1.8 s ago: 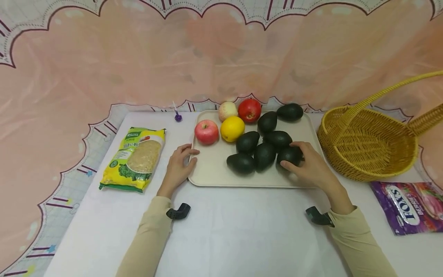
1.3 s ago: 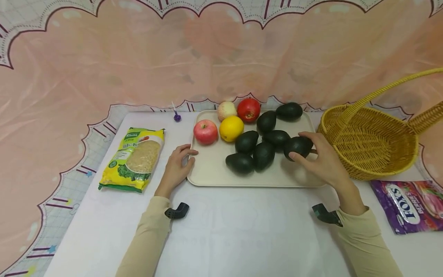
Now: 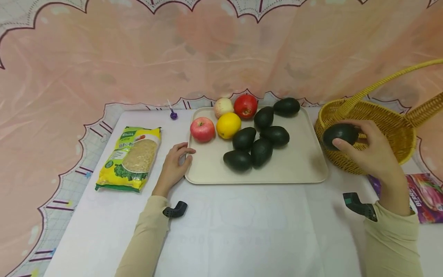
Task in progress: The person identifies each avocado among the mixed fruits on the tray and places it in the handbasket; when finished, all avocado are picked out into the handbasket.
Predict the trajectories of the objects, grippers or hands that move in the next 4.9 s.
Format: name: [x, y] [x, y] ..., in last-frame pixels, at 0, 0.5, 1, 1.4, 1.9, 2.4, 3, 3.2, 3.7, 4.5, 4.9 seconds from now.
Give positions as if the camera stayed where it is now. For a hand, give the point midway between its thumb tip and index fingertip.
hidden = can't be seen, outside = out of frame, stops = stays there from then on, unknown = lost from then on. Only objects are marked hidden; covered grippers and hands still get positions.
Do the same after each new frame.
dark green avocado: [341, 135] [358, 136] [352, 144] [351, 145] [352, 156] stops
dark green avocado: [275, 136] [275, 136] [275, 136] [275, 136] [275, 136] [275, 136] [275, 136] [275, 136] [275, 136] [282, 134] [292, 136]
right hand: [333, 134] [354, 131] [345, 138] [343, 142] [345, 136] [335, 138] [303, 140] [295, 139] [276, 134] [279, 132] [290, 136]

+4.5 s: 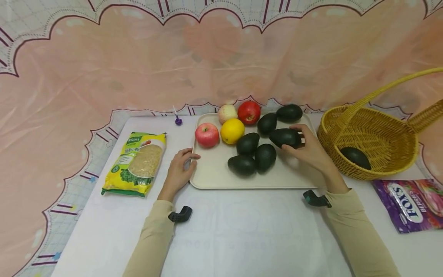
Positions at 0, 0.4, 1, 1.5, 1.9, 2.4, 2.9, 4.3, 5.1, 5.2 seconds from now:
dark green avocado: [286, 138] [295, 141] [332, 147] [352, 146] [358, 146] [371, 142] [379, 145] [372, 156] stops
right hand: [282, 137] [293, 141] [331, 147] [351, 146] [357, 145] [368, 140] [376, 141] [370, 138] [347, 128] [341, 129]

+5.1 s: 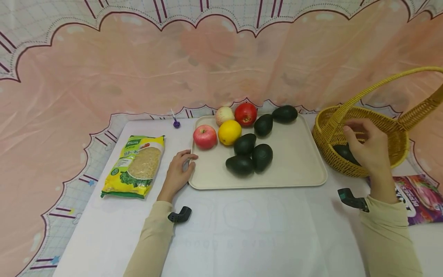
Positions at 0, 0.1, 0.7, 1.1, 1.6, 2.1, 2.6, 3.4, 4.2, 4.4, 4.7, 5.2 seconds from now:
dark green avocado: [262, 157] [262, 157] [262, 157] [262, 157] [263, 157] [265, 161] [277, 156] [304, 148] [333, 143] [344, 142] [358, 139] [376, 136]
right hand: [340, 126] [333, 127] [287, 142] [266, 152] [263, 156] [262, 160] [272, 157] [297, 148] [328, 141] [339, 139] [354, 138] [371, 133]

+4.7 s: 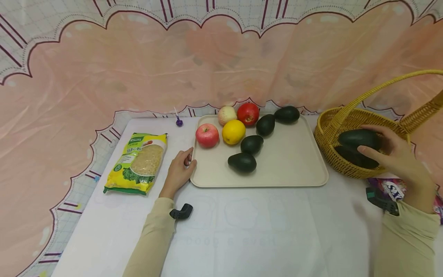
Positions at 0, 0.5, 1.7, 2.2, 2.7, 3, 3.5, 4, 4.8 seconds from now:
dark green avocado: [360, 140] [378, 138] [381, 140] [379, 144] [380, 144] [379, 144] [379, 148] stops
right hand: [356, 139] [373, 135] [379, 135] [377, 138] [378, 137] [380, 132] [373, 123] [366, 118] [340, 121]

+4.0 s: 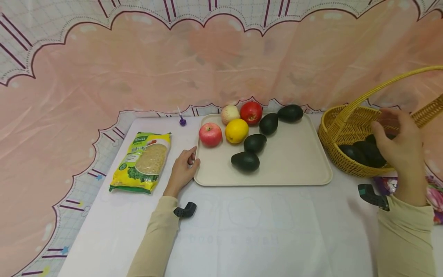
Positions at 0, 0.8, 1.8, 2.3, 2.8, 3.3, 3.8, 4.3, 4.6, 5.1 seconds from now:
dark green avocado: [246, 162] [246, 162] [246, 162] [246, 162] [246, 162] [245, 161] [245, 162] [254, 154] [265, 147] [277, 139]
right hand: [371, 115] [344, 119] [288, 142] [270, 151] [256, 160] [247, 164] [244, 162] [253, 151] [262, 146] [275, 139]

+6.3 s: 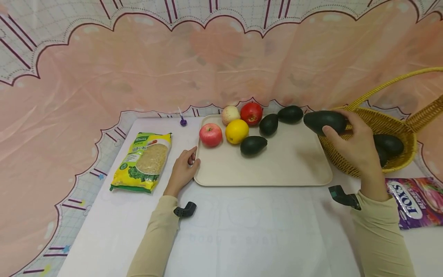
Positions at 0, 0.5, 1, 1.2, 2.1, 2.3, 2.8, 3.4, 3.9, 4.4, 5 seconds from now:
dark green avocado: [325, 122] [342, 119] [369, 111] [385, 108] [371, 116] [363, 119] [344, 123] [341, 131] [339, 133] stops
right hand: [324, 120] [342, 116] [371, 109] [387, 106] [372, 117] [362, 118] [345, 123] [337, 129] [335, 132] [341, 123] [357, 113]

